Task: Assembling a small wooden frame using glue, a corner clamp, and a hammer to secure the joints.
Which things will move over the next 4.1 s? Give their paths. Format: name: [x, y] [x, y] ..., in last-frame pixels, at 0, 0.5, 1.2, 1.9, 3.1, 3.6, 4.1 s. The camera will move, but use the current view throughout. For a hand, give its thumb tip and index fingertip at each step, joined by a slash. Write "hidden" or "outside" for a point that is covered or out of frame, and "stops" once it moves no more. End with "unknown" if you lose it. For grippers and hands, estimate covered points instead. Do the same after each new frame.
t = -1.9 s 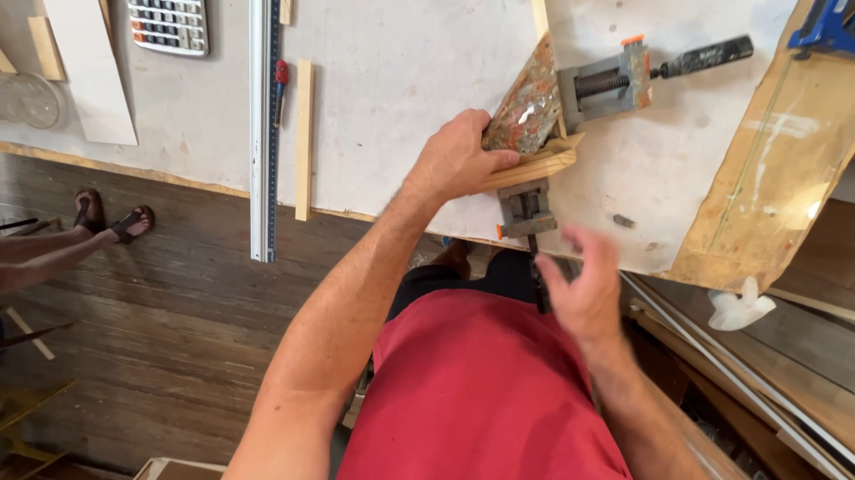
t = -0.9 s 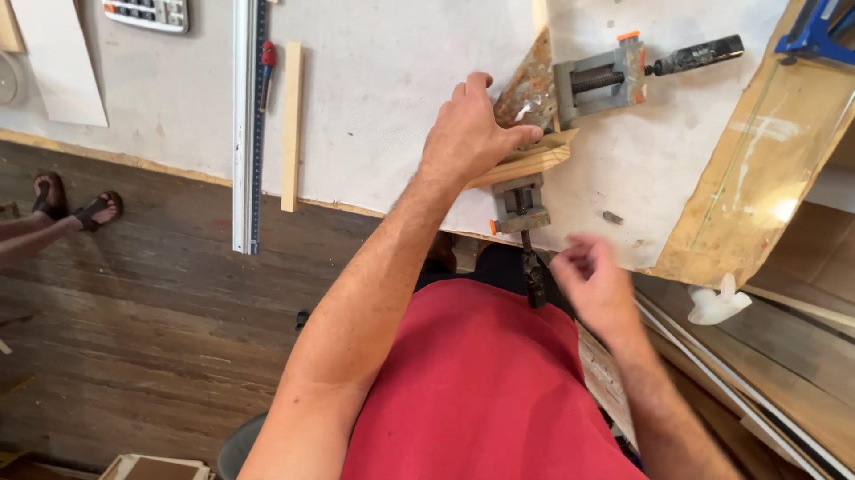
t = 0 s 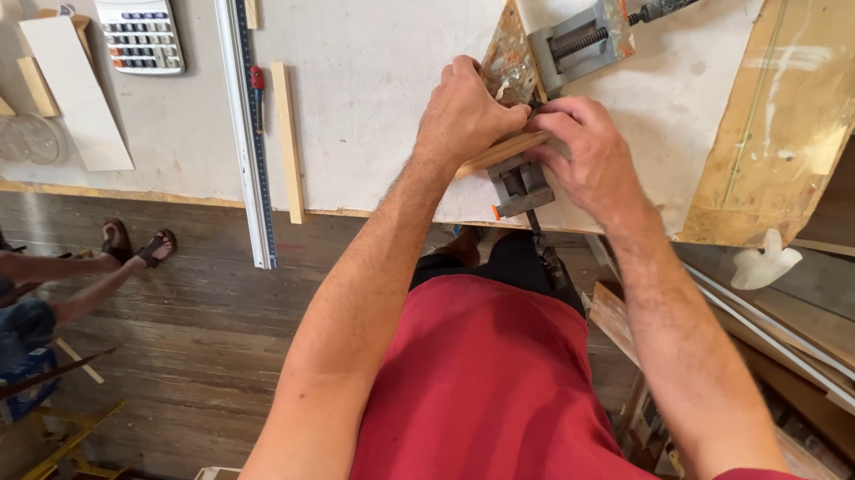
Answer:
paint-spattered corner clamp: [532, 91] [530, 90] [533, 91] [536, 96] [519, 111] [522, 118] [519, 119]
thin wooden strip: [526, 27] [526, 27] [526, 27] [526, 27] hidden [514, 48] [514, 48]
right hand: [526, 154]/[534, 124] [540, 145]/[539, 123] [555, 237]/[524, 261] [508, 240]/[523, 260] [680, 38]/[680, 10] [662, 68]/[672, 28] [650, 46]/[665, 46]

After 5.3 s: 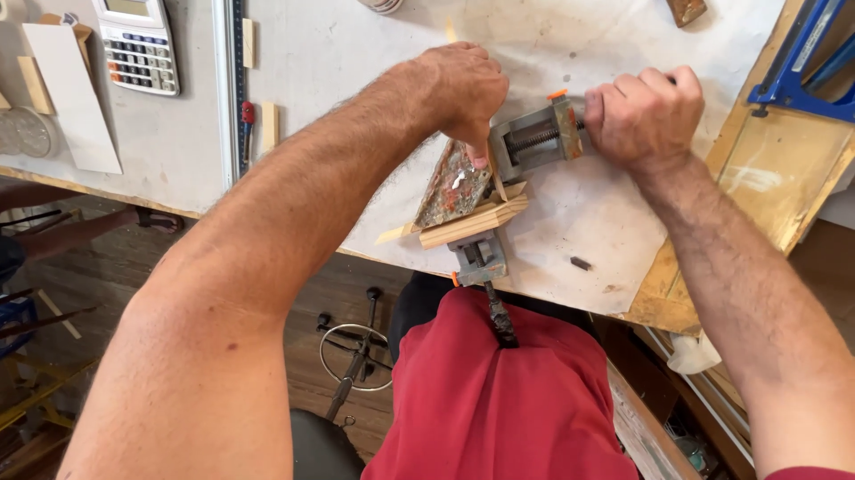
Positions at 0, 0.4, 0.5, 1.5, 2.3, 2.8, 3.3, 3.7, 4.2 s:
thin wooden strip: [486, 140] [482, 138] [463, 107] stops
left hand: [485, 174]/[474, 114] [477, 159]/[473, 91] [395, 163]/[386, 158] [309, 278]/[301, 294] [388, 244]/[393, 244] stops
right hand: [589, 86]/[607, 111] [602, 159]/[609, 151] [564, 269]/[554, 283] [524, 316]/[513, 311] [498, 306]/[493, 326] [492, 310]/[516, 311] [489, 308]/[516, 308] [491, 312]/[516, 311] [483, 312]/[525, 291]

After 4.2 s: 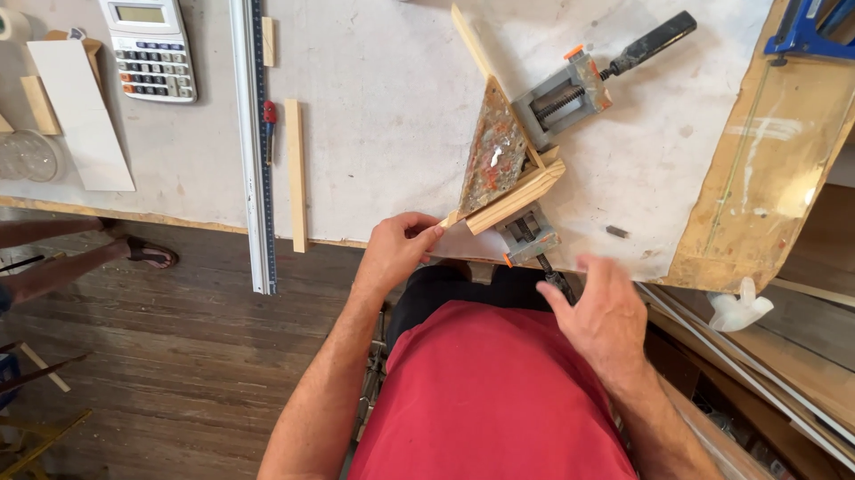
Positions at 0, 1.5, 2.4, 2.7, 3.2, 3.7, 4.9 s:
paint-spattered corner clamp: [517, 153] [508, 160] [507, 159] [503, 158] [504, 156] [508, 154] [539, 159]
thick mitred wooden block: [516, 199] [516, 199] [516, 199] [516, 199] [516, 199] [538, 189] [538, 188]
thin wooden strip: [481, 204] [471, 202] [464, 202] [463, 201] [466, 200] hidden hidden
left hand: [441, 229]/[439, 226] [446, 221]/[449, 218] [440, 221]/[443, 214] [444, 221]/[445, 215] [446, 220]/[442, 214] [533, 214]/[532, 185] [538, 222]/[548, 177]
right hand: [542, 288]/[581, 261] [564, 279]/[545, 298] [561, 285]/[553, 298] [558, 274]/[548, 306] [560, 274]/[544, 299] [567, 271]/[548, 300] [596, 214]/[593, 180]

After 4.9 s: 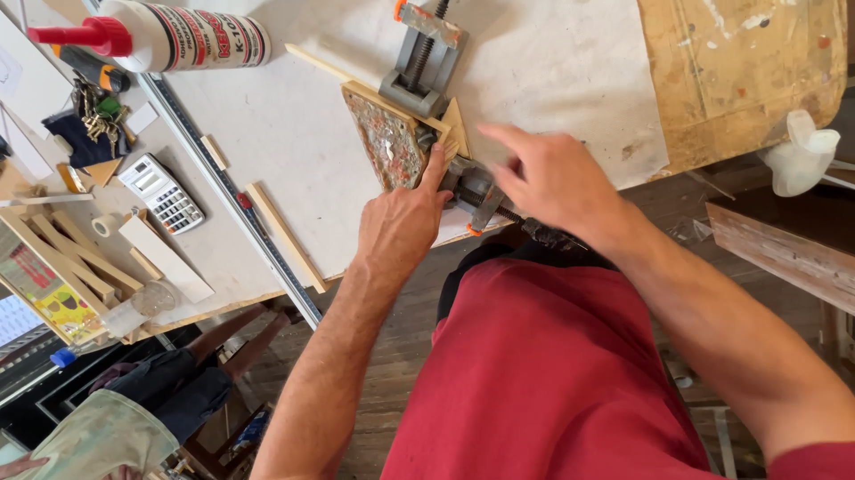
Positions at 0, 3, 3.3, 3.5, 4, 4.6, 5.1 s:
paint-spattered corner clamp: [417, 137] hidden [403, 142] [403, 142] [436, 135] [441, 131] [447, 130]
thick mitred wooden block: [442, 160] [429, 198] stops
thin wooden strip: [365, 89] [366, 91] [328, 99] stops
left hand: [450, 196]/[441, 146] [378, 94]/[380, 92] [350, 74]/[353, 68] [346, 187]/[351, 178] [397, 232]/[408, 221] [396, 228]/[408, 222] [397, 224]/[408, 218]

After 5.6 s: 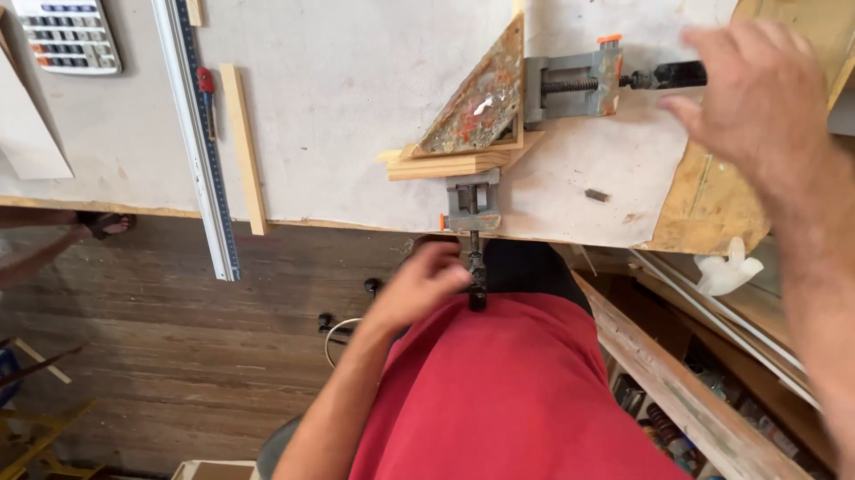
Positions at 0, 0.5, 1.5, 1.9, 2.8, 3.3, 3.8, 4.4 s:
paint-spattered corner clamp: [501, 123] [502, 153] [454, 96] [445, 91] [415, 120] [406, 116] [408, 118] [433, 126]
thin wooden strip: [434, 153] [434, 153] [434, 153] [434, 153] [434, 153] [433, 161] [427, 168] [401, 177]
small dark metal piece: [597, 195] [598, 195] [601, 195] [596, 189] [644, 157] stops
left hand: [462, 270]/[463, 251] [435, 277]/[445, 267] [444, 245]/[437, 246] [442, 249]/[434, 251] [364, 176]/[370, 167] [365, 199]/[370, 202] [375, 194]/[380, 198] [352, 200]/[355, 200]
right hand: [654, 110]/[684, 54] [603, 190]/[639, 196] [583, 204]/[590, 189] [583, 200]/[593, 193] [497, 255]/[485, 272] [494, 248]/[494, 274] [495, 252]/[499, 272] [508, 271]/[518, 276]

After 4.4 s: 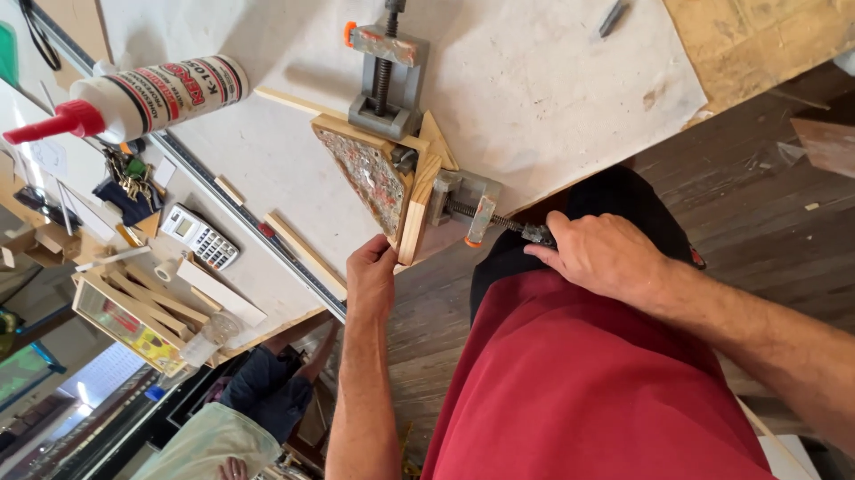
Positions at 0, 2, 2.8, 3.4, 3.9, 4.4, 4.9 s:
thin wooden strip: [339, 117] [337, 132] [344, 136] stops
left hand: [396, 248]/[399, 245] [343, 118]/[348, 117] [402, 261]/[407, 249] [408, 257]/[410, 250] stops
right hand: [531, 250]/[562, 241] [359, 18]/[388, 8] [540, 234]/[537, 269] [533, 253]/[557, 248] [535, 249]/[553, 252] [535, 253]/[561, 247] [512, 254]/[544, 231]

